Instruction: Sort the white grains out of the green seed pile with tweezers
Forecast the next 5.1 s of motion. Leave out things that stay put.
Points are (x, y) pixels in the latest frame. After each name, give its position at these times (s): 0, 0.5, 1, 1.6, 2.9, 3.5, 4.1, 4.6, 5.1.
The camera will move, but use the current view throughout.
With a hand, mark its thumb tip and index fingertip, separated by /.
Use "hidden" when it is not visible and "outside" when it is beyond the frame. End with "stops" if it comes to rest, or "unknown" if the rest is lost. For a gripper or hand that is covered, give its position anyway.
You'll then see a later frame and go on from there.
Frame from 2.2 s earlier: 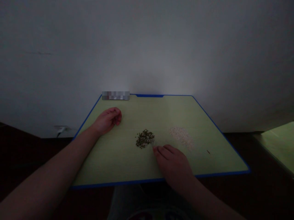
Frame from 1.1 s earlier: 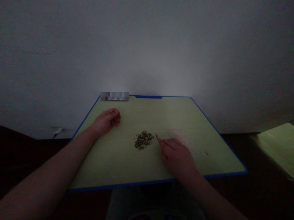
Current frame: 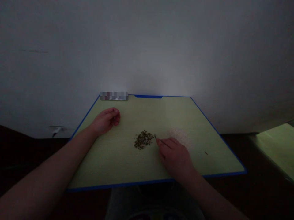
clear round plastic disc: (157, 140) (154, 142) (167, 133) (160, 144) (149, 153) (152, 160) (148, 163) (146, 165) (154, 153)
right hand: (162, 147)/(155, 140) (157, 147)/(151, 142) (170, 141)/(164, 134) (168, 150)/(160, 145) (159, 160)/(150, 154) (163, 166)/(153, 162) (159, 170)/(149, 166) (155, 173)/(145, 170) (162, 160)/(153, 156)

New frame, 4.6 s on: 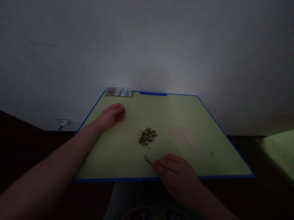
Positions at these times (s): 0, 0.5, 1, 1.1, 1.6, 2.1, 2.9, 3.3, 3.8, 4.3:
clear round plastic disc: (151, 161) (160, 150) (148, 157) (147, 155) (150, 154) (163, 153) (165, 148) (163, 151) (159, 148) (158, 154)
right hand: (160, 170)/(150, 166) (168, 158)/(159, 153) (156, 167)/(147, 162) (156, 164)/(147, 160) (158, 163)/(151, 159) (171, 162)/(165, 156) (174, 157)/(166, 152) (173, 159)/(165, 155) (168, 154)/(159, 150) (169, 161)/(160, 156)

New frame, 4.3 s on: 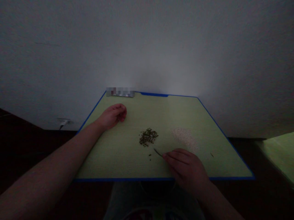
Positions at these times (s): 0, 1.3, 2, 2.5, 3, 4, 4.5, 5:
clear round plastic disc: (160, 154) (156, 169) (161, 172) (153, 154) (154, 154) (161, 147) (159, 144) (166, 142)
right hand: (171, 161)/(162, 156) (162, 161)/(152, 160) (170, 168)/(163, 163) (160, 169)/(151, 161) (165, 168)/(154, 160) (171, 158)/(161, 150) (167, 155)/(159, 147) (173, 150)/(166, 144)

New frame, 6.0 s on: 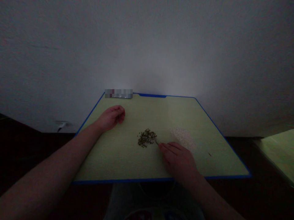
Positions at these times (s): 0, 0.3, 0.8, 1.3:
clear round plastic disc: (158, 144) (169, 140) (162, 138) (164, 137)
right hand: (165, 151)/(158, 145) (174, 147)/(168, 141) (168, 146)/(160, 140) (170, 143)/(162, 138)

